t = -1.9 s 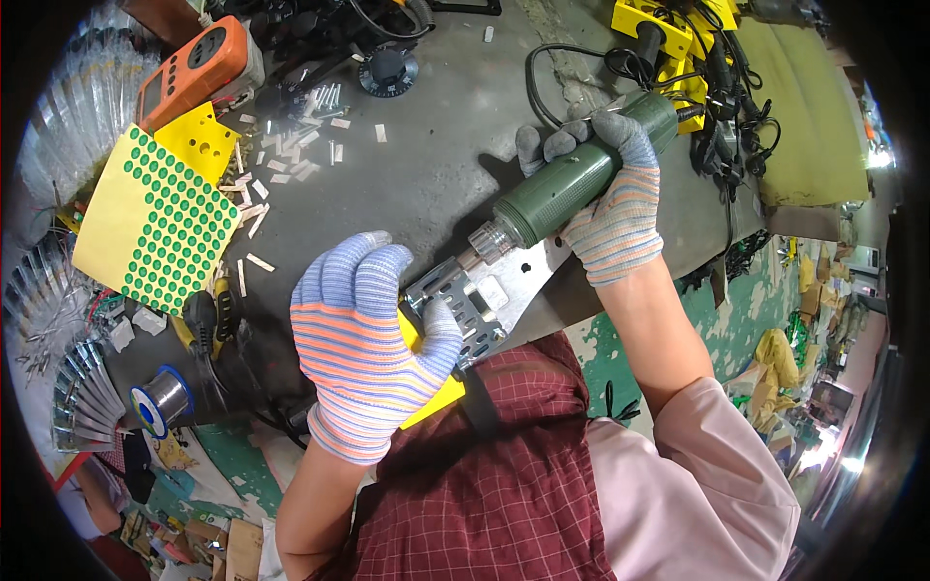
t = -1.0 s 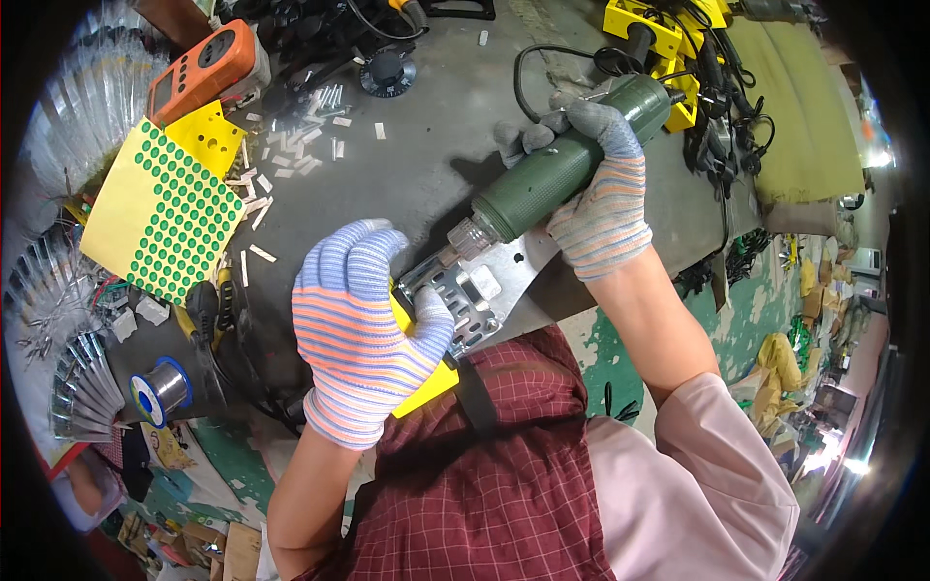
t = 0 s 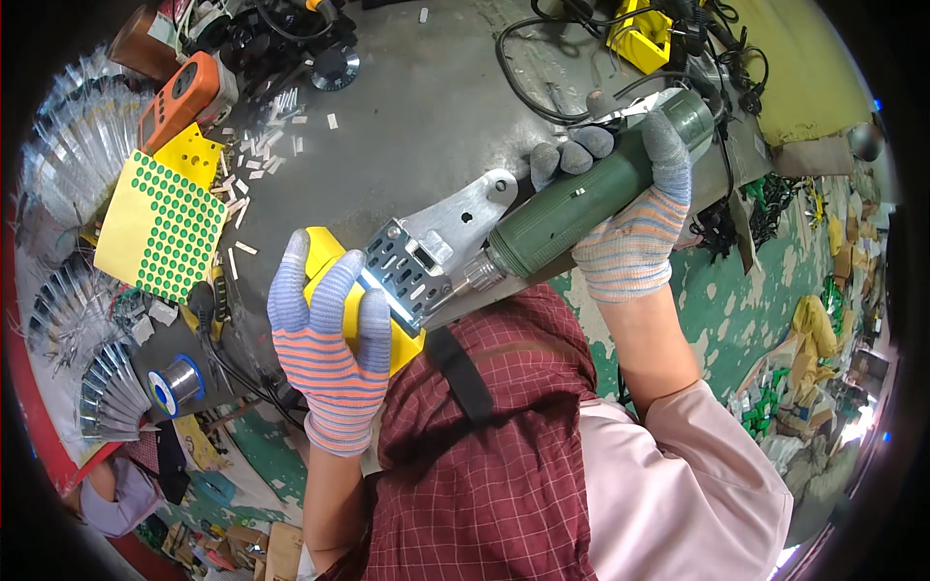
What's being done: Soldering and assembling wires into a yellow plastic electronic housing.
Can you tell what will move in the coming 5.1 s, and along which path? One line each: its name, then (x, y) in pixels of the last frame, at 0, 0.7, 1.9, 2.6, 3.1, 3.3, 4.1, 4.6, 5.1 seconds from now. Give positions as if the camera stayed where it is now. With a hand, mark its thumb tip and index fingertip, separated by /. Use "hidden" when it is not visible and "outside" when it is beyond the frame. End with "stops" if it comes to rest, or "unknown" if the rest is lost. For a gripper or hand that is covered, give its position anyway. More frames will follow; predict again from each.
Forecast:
green electric screwdriver: (589, 196) (570, 196) (584, 188) (594, 109) stops
yellow housing with metal plate, black handle and cord: (363, 308) (362, 308) (371, 321) (353, 325) stops
crumpled white tissue: hidden hidden hidden hidden hidden hidden (514, 391) outside hidden
left hand: (374, 297)/(350, 256) (373, 291)/(351, 259) (353, 298)/(341, 270) (507, 376)/(502, 362) (513, 348)/(514, 342) (519, 351)/(520, 345) (515, 441)/(492, 356) outside/(326, 575) outside
right hand: (659, 115)/(606, 102) (625, 109)/(597, 122) (625, 109)/(600, 117) (569, 389)/(560, 368) (537, 366)/(530, 346) (530, 340)/(527, 319) (541, 363)/(527, 347) outside outside

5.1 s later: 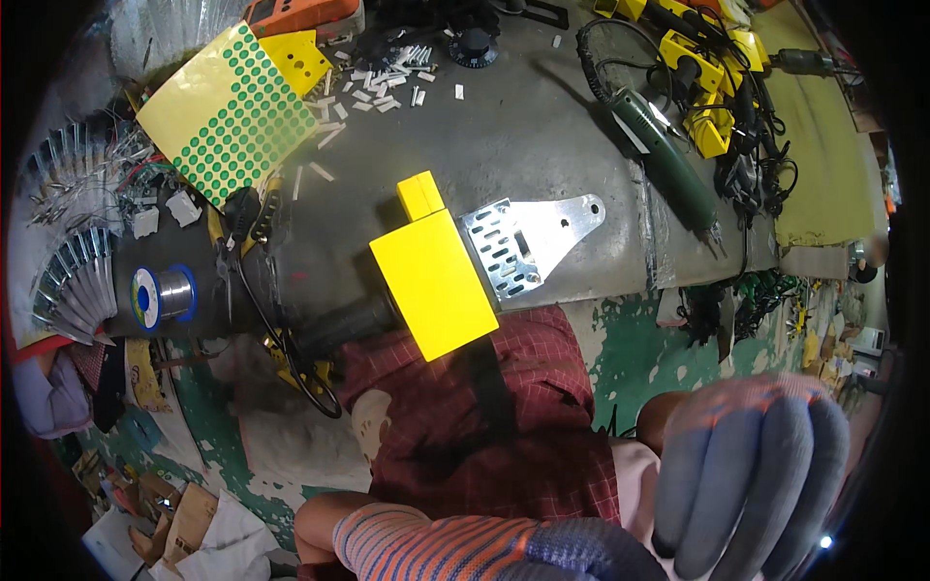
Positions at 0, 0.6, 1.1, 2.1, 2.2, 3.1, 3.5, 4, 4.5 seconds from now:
yellow housing with metal plate, black handle and cord: (433, 283) (433, 283) (433, 283) (433, 283) (433, 283) (490, 197) (647, 209) (461, 251) (442, 241)
left hand: outside outside outside (452, 393)/(451, 367) (451, 385)/(451, 361) (270, 401)/(262, 377) (576, 339)/(516, 136) (414, 329)/(381, 222) (423, 327)/(382, 229)
right hand: (835, 490)/(794, 546) (791, 455)/(744, 445) (763, 469)/(726, 434) (559, 402)/(561, 383) (553, 389)/(553, 377) (294, 297)/(257, 272) unknown

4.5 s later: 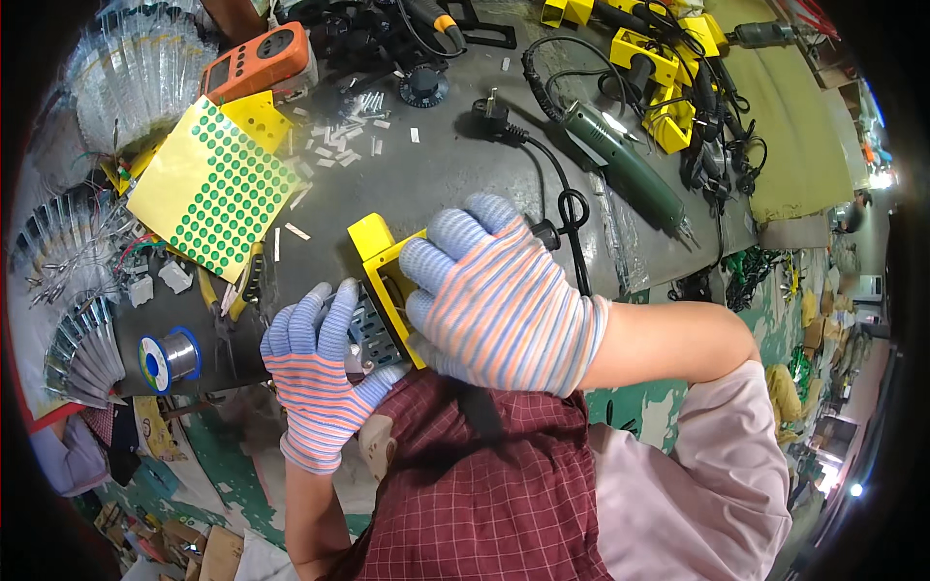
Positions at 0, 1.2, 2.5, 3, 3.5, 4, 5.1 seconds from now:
yellow housing with metal plate, black handle and cord: (404, 290) (406, 301) (381, 279) stops
yellow cover plate with red and green wires: hidden hidden hidden (149, 240) (292, 361) (278, 355) (337, 311)
yellow sheet of green round stickers: (214, 187) (214, 187) (214, 187) (221, 154) (219, 177) stops
left hand: (403, 367)/(349, 287) (404, 325)/(393, 315) (167, 298)/(160, 292) (118, 250)/(120, 245) (279, 313)/(273, 293) (365, 326)/(348, 314) (437, 333)/(429, 322)
right hand: (430, 328)/(415, 302) (438, 309)/(427, 292) (290, 241)/(287, 207) (232, 254)/(223, 239) (232, 359)/(227, 284) (350, 309)/(365, 291) (483, 304)/(505, 286)

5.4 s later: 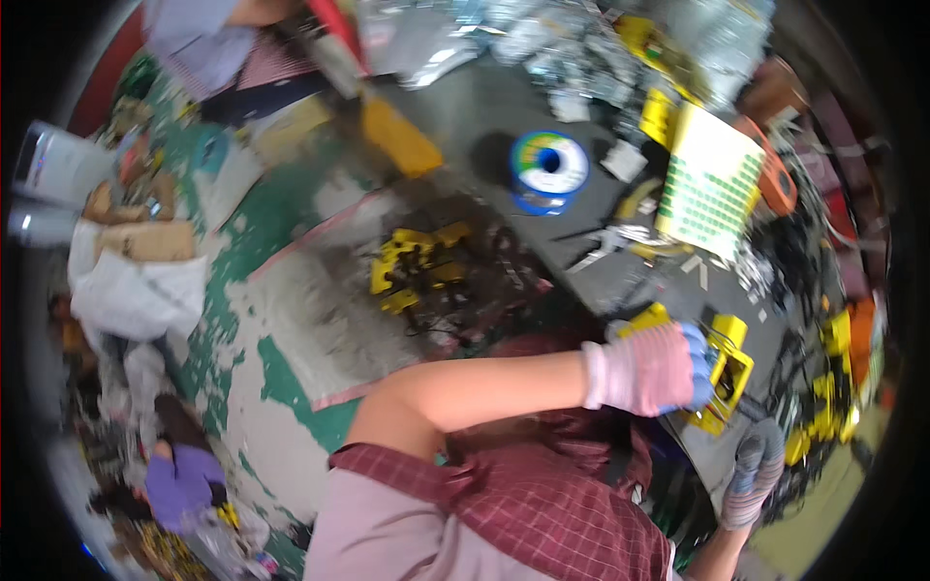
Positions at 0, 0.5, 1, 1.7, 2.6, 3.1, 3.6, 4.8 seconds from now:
yellow cover plate with red and green wires: (644, 322) (662, 346) (679, 349) (679, 348) (681, 365) (684, 337) (683, 360) (686, 361)
left hand: (677, 407)/(686, 393) (671, 372)/(681, 356) (666, 357)/(670, 344) (660, 366)/(666, 350) (695, 301)/(695, 280) (654, 379)/(682, 354) (686, 347)/(687, 332) (695, 341)/(700, 331)
right hand: (750, 448)/(769, 418) (663, 467)/(675, 454) (701, 385)/(713, 364) (708, 373)/(721, 367) (671, 407)/(687, 407) (700, 376)/(711, 376) (685, 374)/(708, 363) (695, 370)/(698, 363)

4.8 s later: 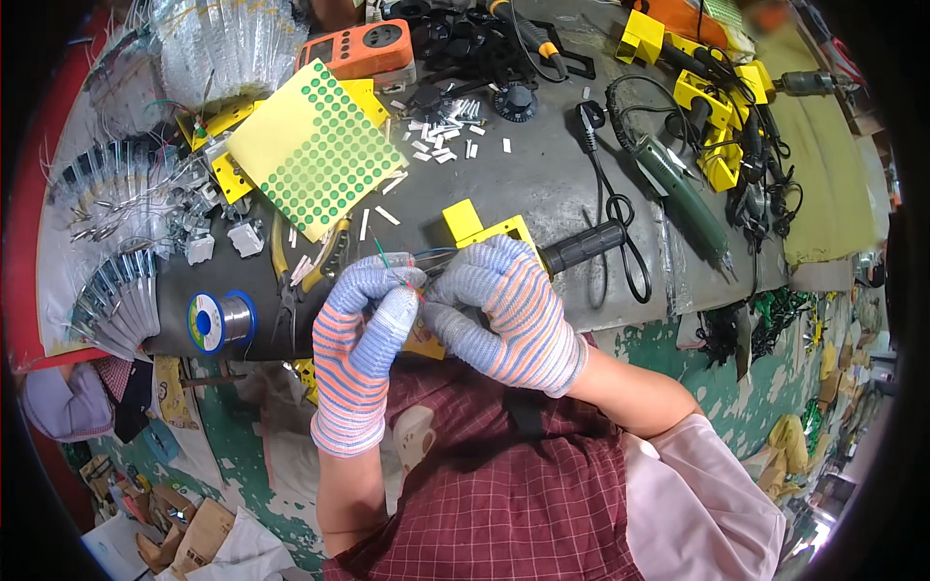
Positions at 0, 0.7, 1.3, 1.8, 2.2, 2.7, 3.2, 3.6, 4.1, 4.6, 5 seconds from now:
yellow cover plate with red and green wires: (417, 327) (416, 316) (367, 308) (366, 308) (365, 316) (371, 318) (373, 316) (376, 327) (379, 336) (378, 342) (377, 331)
left hand: (407, 301)/(408, 282) (409, 300)/(401, 290) (474, 291)/(469, 283) (480, 285)/(477, 277) (495, 292)/(492, 276) (499, 296)/(494, 282) (498, 305)/(493, 284) (495, 305)/(498, 298) (489, 306)/(496, 289) (505, 298)/(494, 298) (501, 301)/(491, 289)
right hand: (436, 322)/(438, 308) (525, 291)/(528, 271) (543, 305)/(547, 285) (554, 313)/(557, 290) (525, 302)/(527, 281) (528, 298)/(536, 278) (536, 299)/(520, 279) (539, 304)/(535, 286) (551, 285)/(529, 263) (546, 322)/(540, 297) (535, 303)/(526, 280)

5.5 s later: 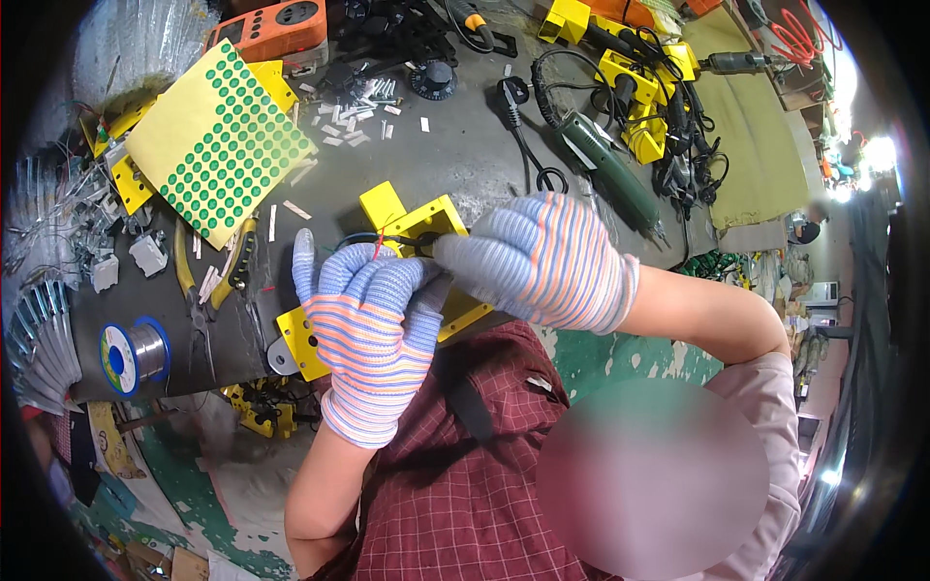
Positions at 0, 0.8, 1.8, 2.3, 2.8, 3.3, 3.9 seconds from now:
small white insulating sleeve: hidden hidden (433, 136) (430, 128) (456, 159) (462, 256) (449, 272)
right hand: (480, 278)/(458, 251) (364, 138)/(353, 121) (442, 144)/(435, 120) (424, 136)/(423, 124) (467, 170)/(476, 148) (476, 269)/(475, 243) (469, 277)/(457, 256)

